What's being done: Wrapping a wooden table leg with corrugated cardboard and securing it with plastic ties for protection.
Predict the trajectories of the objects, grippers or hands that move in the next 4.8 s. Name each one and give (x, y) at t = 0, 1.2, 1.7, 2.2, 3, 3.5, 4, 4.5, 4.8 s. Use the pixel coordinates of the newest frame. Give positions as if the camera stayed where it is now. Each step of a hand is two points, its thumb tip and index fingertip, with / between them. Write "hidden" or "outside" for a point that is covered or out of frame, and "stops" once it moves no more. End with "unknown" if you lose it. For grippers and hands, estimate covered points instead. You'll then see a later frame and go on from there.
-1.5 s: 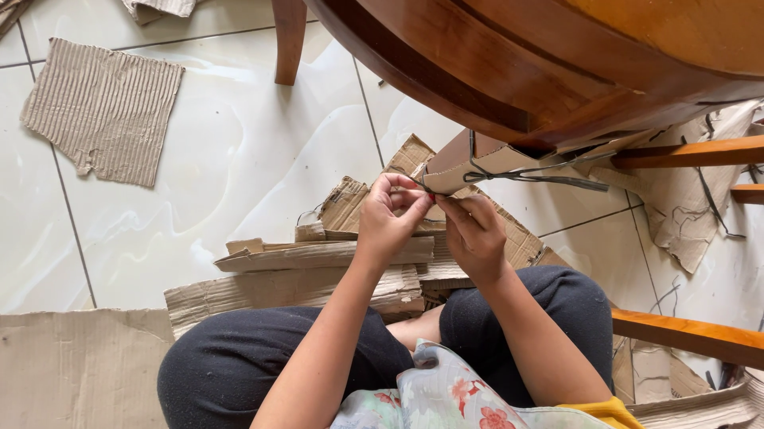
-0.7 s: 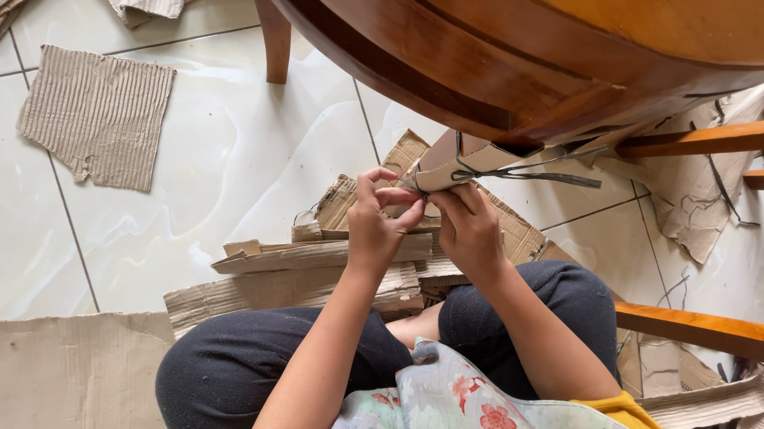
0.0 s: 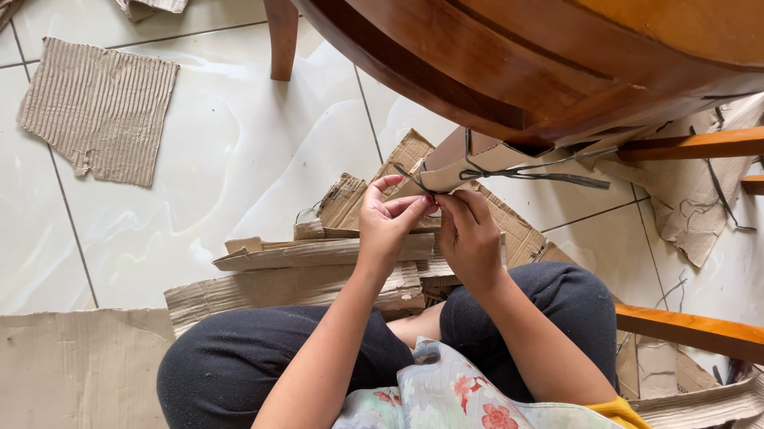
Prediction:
cardboard leg sleeve: (469, 164) (468, 164) (465, 168) (468, 168) (468, 168) (468, 168) (454, 171) (446, 157) (445, 152)
short black plastic tie: (421, 186) (425, 188) (425, 191) (430, 195) (435, 195) (436, 189) (428, 176) stops
left hand: (428, 200)/(401, 179) (424, 202)/(394, 189) (426, 206)/(391, 190) (424, 208)/(387, 199) (418, 200)/(390, 200) (415, 192)/(403, 195) (401, 209)/(404, 161) (406, 193)/(408, 162) (399, 190)/(395, 148)
right hand: (445, 201)/(438, 196) (443, 197)/(437, 201) (437, 204)/(435, 203) (438, 209)/(451, 213) (445, 204)/(464, 227) (454, 187)/(476, 215) (420, 202)/(428, 192) (420, 182)/(432, 190) (428, 191)/(441, 174)

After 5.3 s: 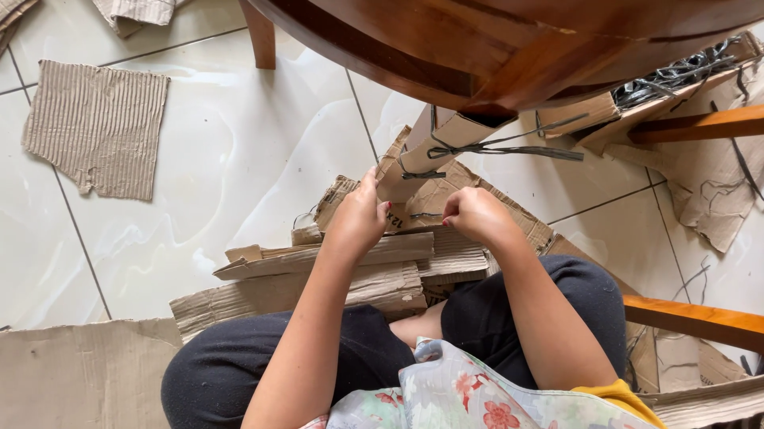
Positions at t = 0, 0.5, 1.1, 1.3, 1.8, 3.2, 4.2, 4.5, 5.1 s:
cardboard box of plastic ties: (657, 86) (657, 86) (657, 86) (657, 86) (657, 86) outside (743, 18) outside (741, 68)
corrugated cardboard strip: (448, 250) (442, 250) (435, 242) (427, 250) (453, 236) hidden hidden hidden hidden
left hand: (388, 208)/(371, 170) (391, 230)/(386, 213) (411, 253)/(406, 249) (407, 293)/(406, 282) (404, 266)/(404, 261) (615, 119)/(643, 101) (630, 133)/(647, 134) (614, 137)/(640, 127) (608, 170)/(621, 180)
right hand: (447, 224)/(445, 222) (452, 231)/(448, 234) (459, 247)/(455, 247) (474, 248)/(469, 257) (509, 243)/(491, 242) (658, 209)/(644, 199) (685, 237)/(654, 215) (687, 217)/(670, 199) outside

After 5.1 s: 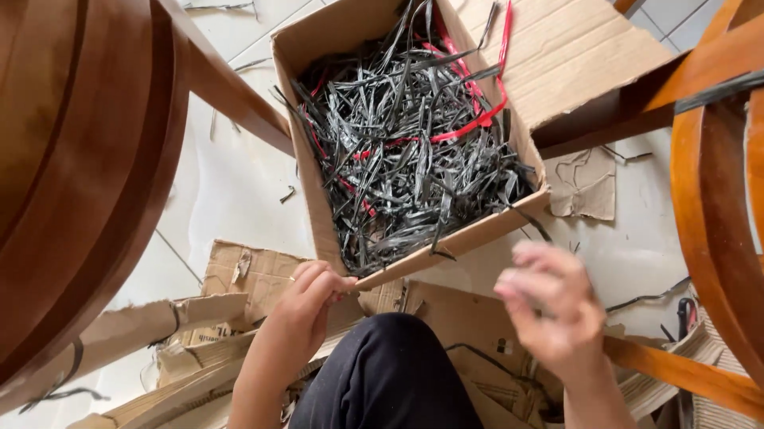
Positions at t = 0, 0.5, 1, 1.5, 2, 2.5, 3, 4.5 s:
long black plastic tie: hidden hidden hidden hidden (394, 236) (248, 357) (282, 326) (224, 335)
cardboard box of plastic ties: (412, 143) (397, 118) (408, 172) (406, 170) (392, 179) (394, 216) stops
left hand: (330, 291)/(349, 294) (346, 261)/(341, 233) (382, 312)/(387, 305) (374, 314)/(386, 306) (367, 339)/(374, 312) (230, 397)/(226, 371) (270, 360)/(269, 338) (239, 331)/(242, 323)
right hand: (503, 288)/(510, 275) (411, 229)/(437, 223) (474, 320)/(478, 299) (382, 242)/(337, 214) (399, 238)/(391, 234) (257, 351)/(246, 344) (310, 341)/(310, 347) (226, 354)/(225, 318)

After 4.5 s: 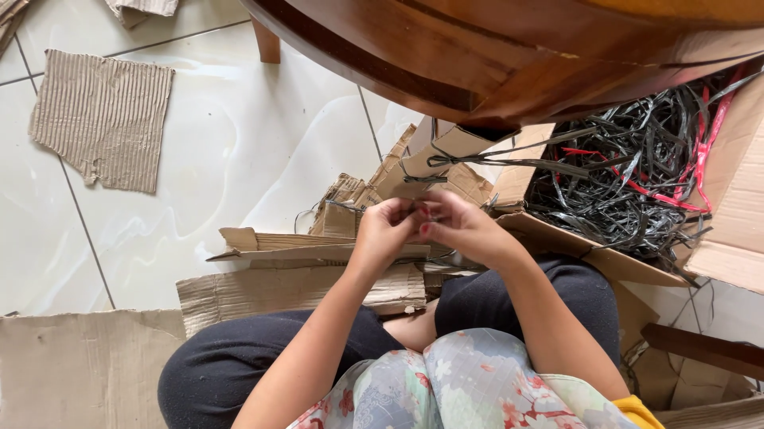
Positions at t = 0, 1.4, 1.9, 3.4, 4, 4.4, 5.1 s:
long black plastic tie: (412, 211) (382, 162) (380, 197) (408, 206) (397, 201) (400, 206) (397, 201)
left hand: (427, 214)/(427, 208) (356, 162)/(363, 152) (351, 216)/(360, 215) (403, 205)/(401, 198) (399, 195)/(383, 179) (391, 200)/(382, 177) (348, 189)/(356, 193)
right hand: (421, 227)/(416, 197) (447, 169)/(437, 168) (438, 184)/(431, 183) (417, 207)/(416, 211) (409, 213)/(402, 209) (409, 218)/(408, 217) (424, 214)/(424, 211)

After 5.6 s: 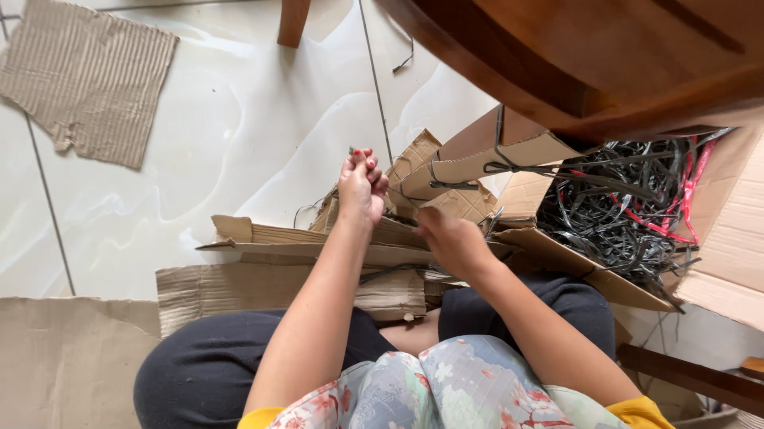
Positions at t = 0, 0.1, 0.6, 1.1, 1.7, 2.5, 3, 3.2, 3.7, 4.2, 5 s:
long black plastic tie: (406, 197) (409, 198) (419, 198) (418, 197) (419, 207) (414, 201) stops
left hand: (354, 150)/(367, 152) (354, 144)/(367, 146) (405, 183)/(398, 190) (405, 199)/(398, 200) (415, 206)/(410, 196) (407, 210)/(411, 197) (408, 204)/(410, 201) (407, 208)/(408, 206) (407, 211)/(406, 209) (407, 212)/(404, 200) (402, 200)/(405, 194)
right hand: (415, 230)/(423, 225) (433, 223)/(439, 221) (436, 213)/(444, 212) (435, 218)/(442, 217) (414, 218)/(421, 227) (414, 209)/(414, 205) (410, 208)/(412, 203) (412, 207)/(412, 204) (411, 203)/(415, 199) (417, 204)/(430, 204) (419, 208)/(417, 211)

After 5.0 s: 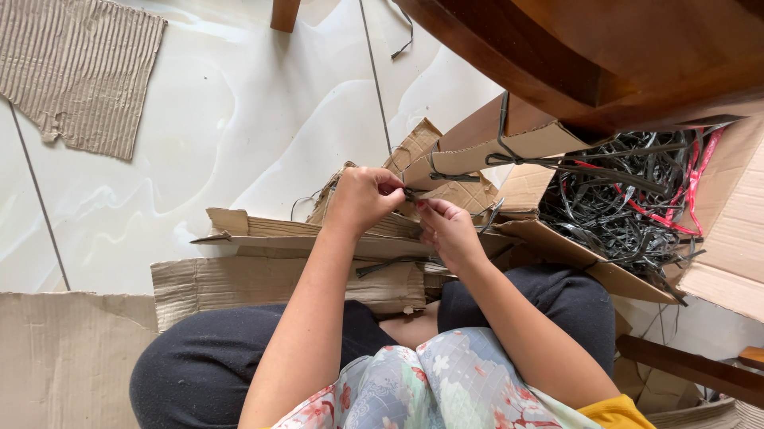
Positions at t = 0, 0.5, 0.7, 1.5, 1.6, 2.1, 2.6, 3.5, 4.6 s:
round wooden table: (609, 60) (609, 60) (609, 60) (598, 4) (599, 4) outside outside outside outside
cardboard leg sleeve: (474, 156) (474, 156) (474, 156) (474, 155) (476, 153) (412, 145) (274, 129) (216, 143) hidden
left hand: (400, 193)/(403, 187) (396, 183)/(400, 180) (395, 181)/(399, 177) (367, 226)/(361, 172) (366, 231)/(361, 184) (380, 270)/(371, 231) (371, 268)/(358, 229) (370, 245)/(365, 238) (404, 266)/(395, 254)
right hand: (418, 201)/(416, 204) (423, 215)/(414, 210) (425, 217)/(418, 213) (403, 175)/(416, 145) (403, 169)/(409, 154) (340, 160)/(351, 150) (217, 157)/(259, 134) (367, 206)/(363, 197) (378, 196)/(392, 202)

